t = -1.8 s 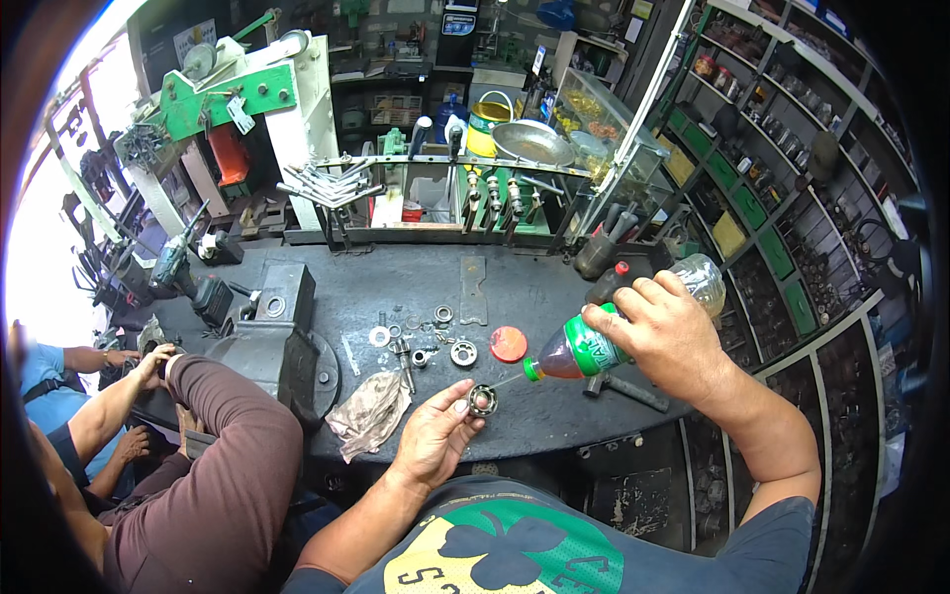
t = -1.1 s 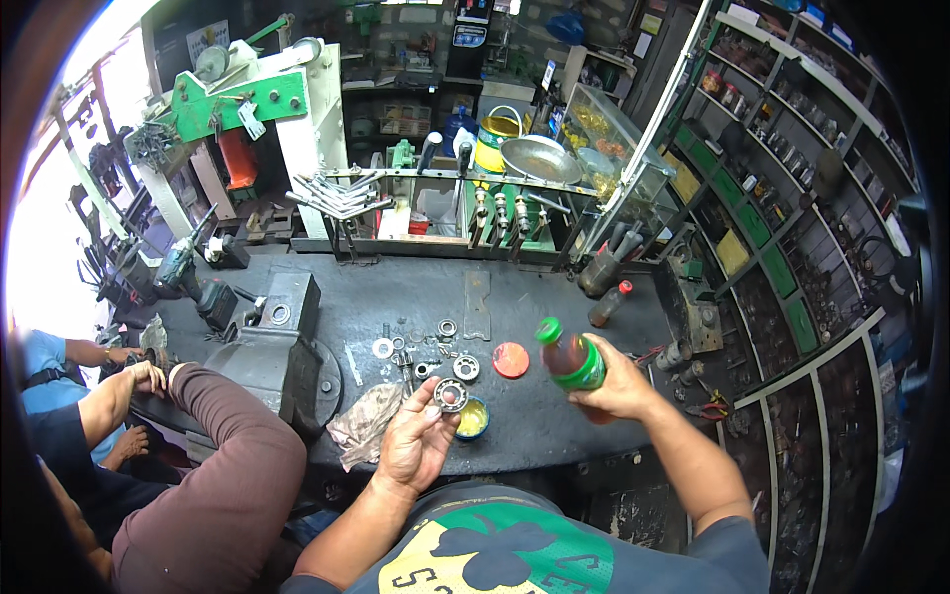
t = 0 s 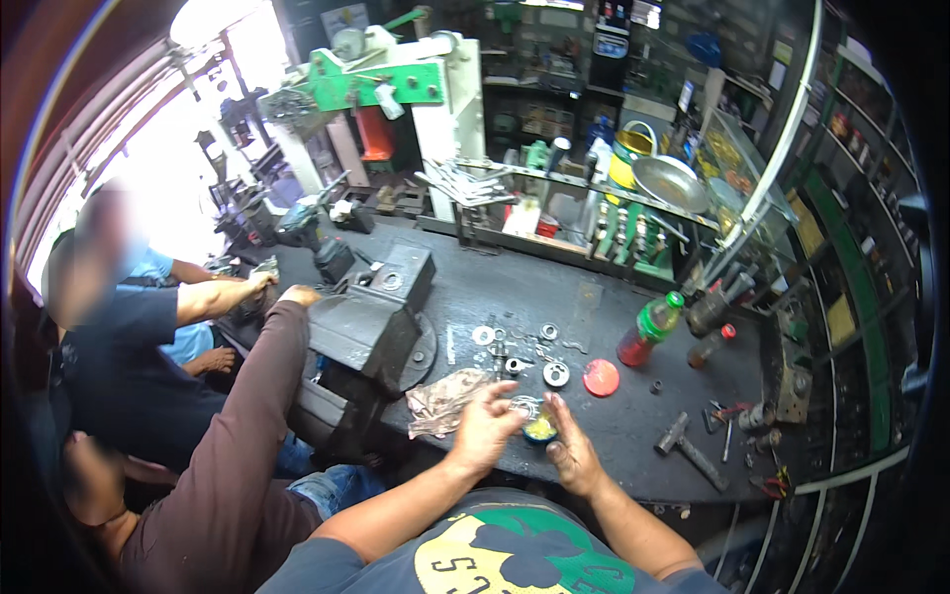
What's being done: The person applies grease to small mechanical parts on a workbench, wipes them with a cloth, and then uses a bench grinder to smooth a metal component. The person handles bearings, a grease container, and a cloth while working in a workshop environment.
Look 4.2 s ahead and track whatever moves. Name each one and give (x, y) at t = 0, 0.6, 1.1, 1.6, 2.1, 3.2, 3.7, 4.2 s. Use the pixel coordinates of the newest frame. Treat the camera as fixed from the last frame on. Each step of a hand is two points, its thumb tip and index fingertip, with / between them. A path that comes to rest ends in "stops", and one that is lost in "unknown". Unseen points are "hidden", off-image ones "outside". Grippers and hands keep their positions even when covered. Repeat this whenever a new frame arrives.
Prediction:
steel ball bearing: (525, 407) (549, 380) (541, 364) (546, 360) (552, 378) (552, 365) (531, 353) (501, 411)
left hand: (527, 413)/(514, 384) (558, 385)/(542, 354) (544, 360)/(526, 329) (551, 363)/(534, 330) (558, 385)/(542, 347) (555, 370)/(540, 338) (538, 353)/(522, 326) (491, 405)/(496, 395)
right hand: (552, 441)/(558, 395) (547, 430)/(545, 371) (548, 468)/(556, 385) (559, 469)/(564, 392) (576, 445)/(585, 365) (556, 450)/(572, 368) (516, 485)/(540, 409) (550, 446)/(549, 407)

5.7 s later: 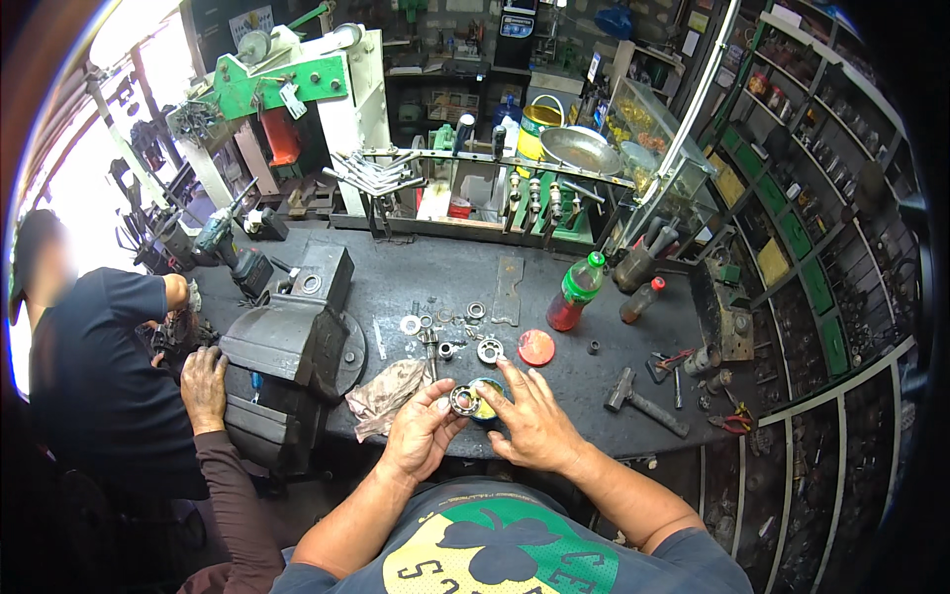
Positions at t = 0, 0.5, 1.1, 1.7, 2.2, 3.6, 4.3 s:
steel ball bearing: (463, 399) (477, 394) (471, 379) (483, 389) (486, 390) (493, 395) (486, 382)
left hand: (445, 401)/(451, 383) (459, 390)/(463, 371) (453, 383)/(454, 362) (462, 389)/(467, 363) (467, 391)/(470, 363) stops
right hand: (497, 434)/(480, 383) (510, 409)/(480, 374) (515, 426)/(491, 372) (503, 433)/(498, 368) (523, 408)/(499, 374) (511, 451)/(510, 380) (554, 410)/(504, 380)

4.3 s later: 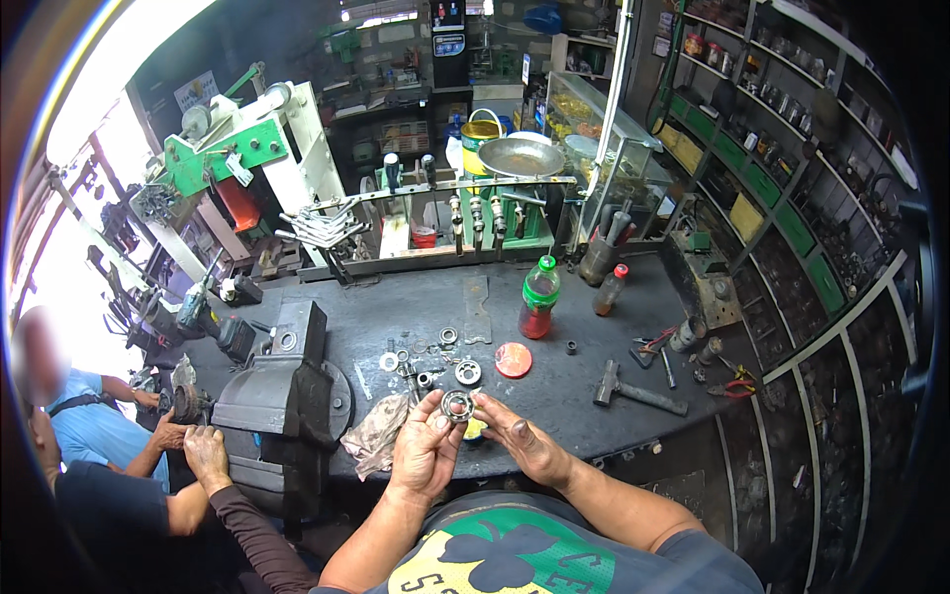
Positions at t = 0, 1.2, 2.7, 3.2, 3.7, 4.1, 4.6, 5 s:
steel ball bearing: (457, 405) (477, 421) (453, 418) (455, 423) (445, 425) (437, 423) (438, 427) (437, 431)
left hand: (445, 420)/(442, 393) (464, 435)/(459, 402) (444, 432)/(432, 401) (445, 436)/(428, 399) (437, 436)/(418, 399) (428, 439)/(412, 403) (430, 443)/(415, 405) (430, 446)/(413, 411)
right hand: (522, 421)/(475, 400) (481, 459)/(500, 398) (466, 475)/(473, 400) (466, 467)/(468, 407) (449, 474)/(448, 412) (452, 467)/(454, 414) (446, 471)/(442, 414) (442, 476)/(432, 421)

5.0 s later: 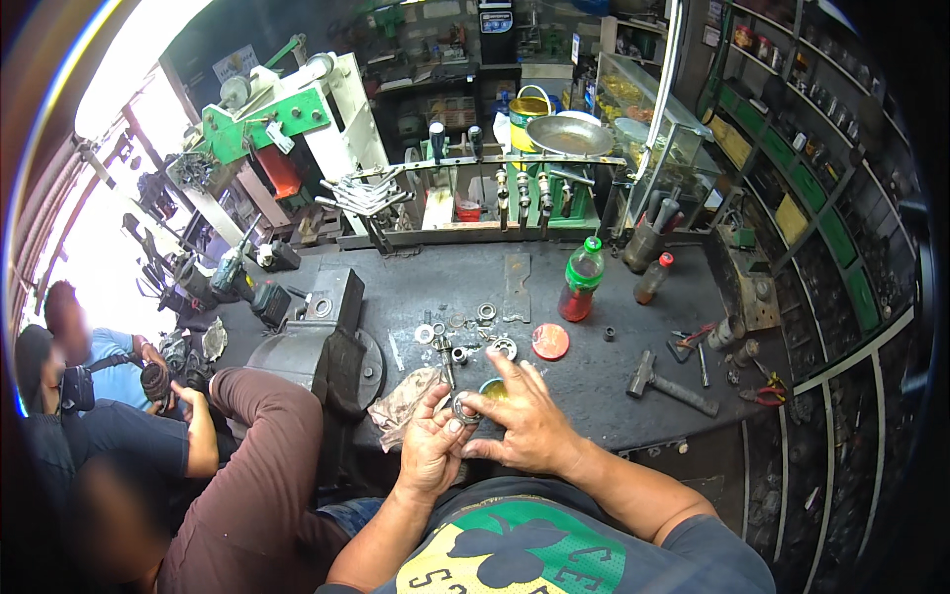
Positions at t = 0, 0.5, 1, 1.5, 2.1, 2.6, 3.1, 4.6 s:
steel ball bearing: (466, 408) (449, 405) (417, 407) (398, 434) (412, 421) (479, 402) (492, 422) (490, 421)
thin dark bearing seal ring: hidden hidden hidden hidden (464, 322) (490, 390) (491, 417) (490, 420)
left hand: (457, 423)/(444, 386) (440, 420)/(427, 388) (406, 420)/(399, 397) (389, 443)/(382, 425) (405, 427)/(401, 413) (472, 401)/(469, 387) (482, 422)/(481, 407) (480, 423)/(470, 396)
right hand: (466, 455)/(462, 398) (468, 463)/(453, 409) (484, 369)/(482, 350) (476, 321)/(478, 318) (465, 317)/(462, 327) (495, 397)/(504, 398) (501, 419)/(503, 417) (501, 420)/(499, 424)

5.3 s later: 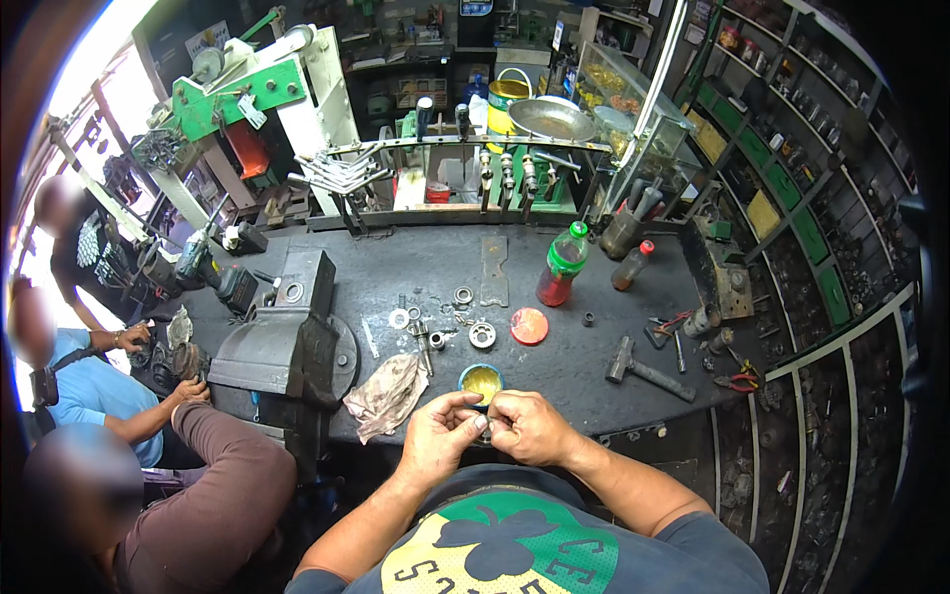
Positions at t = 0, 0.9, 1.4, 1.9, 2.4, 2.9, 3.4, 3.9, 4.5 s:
steel ball bearing: (484, 428) (477, 411) (483, 418) (478, 412) (474, 408) (487, 403) (449, 415) hidden hidden
stained beige rag: (384, 395) (384, 395) (384, 395) (384, 395) (384, 395) (382, 396) (418, 408) (416, 421) (439, 399)
thin dark bearing seal ring: hidden (477, 409) (483, 416) (478, 411) (474, 406) (487, 403) (449, 415) hidden hidden
left hand: (482, 424)/(480, 397) (465, 410)/(453, 384) (474, 409)/(465, 378) (471, 412)/(459, 391) (463, 406)/(450, 387) (367, 400)/(368, 396) (410, 401)/(433, 389) (395, 402)/(403, 397) (436, 396)/(443, 383)
right hand: (491, 423)/(501, 422) (488, 415)/(487, 418) (490, 413)/(492, 412) (487, 414)/(487, 416) (480, 410)/(477, 410) (492, 403)/(486, 402) (453, 411)/(450, 408) (458, 426)/(454, 369) (446, 406)/(438, 386)

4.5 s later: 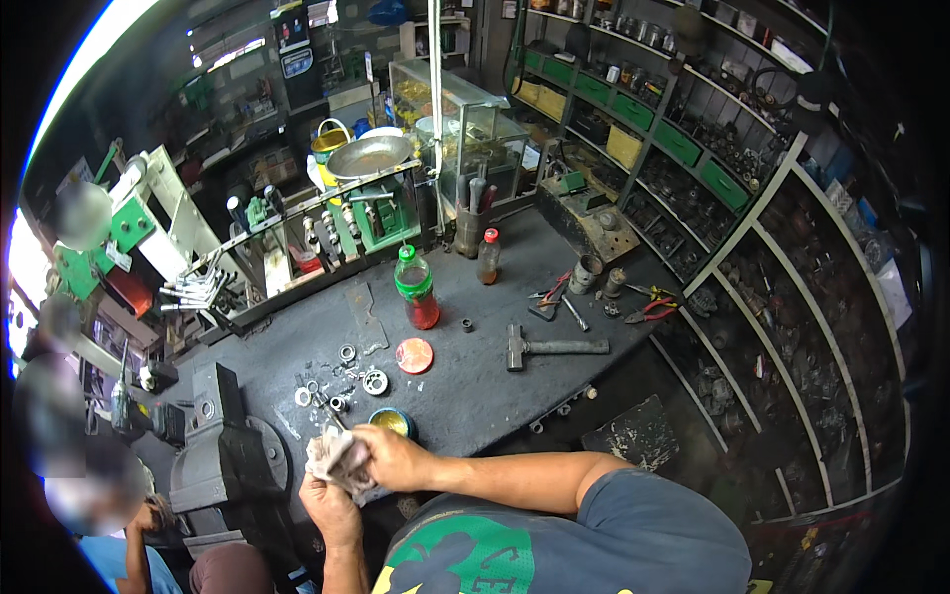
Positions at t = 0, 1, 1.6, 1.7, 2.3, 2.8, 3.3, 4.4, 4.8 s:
stained beige rag: (340, 459) (351, 453) (350, 445) (346, 460) (360, 439) (344, 432) (353, 445) (352, 461) (342, 452)
left hand: (336, 457)/(340, 443) (351, 449)/(345, 432) (344, 437)/(338, 431) (350, 441)/(344, 433) (335, 434)/(346, 426) (345, 442)/(361, 435) (342, 441)/(354, 438) (331, 449)/(342, 434) (331, 462)/(342, 448)
right hand: (353, 462)/(339, 448) (361, 452)/(351, 439) (371, 427)/(351, 427) (363, 445)/(348, 449) (371, 421)/(359, 419) (356, 436)/(346, 426) (366, 440)/(355, 431) (373, 482)/(357, 462) (343, 466)/(324, 441)

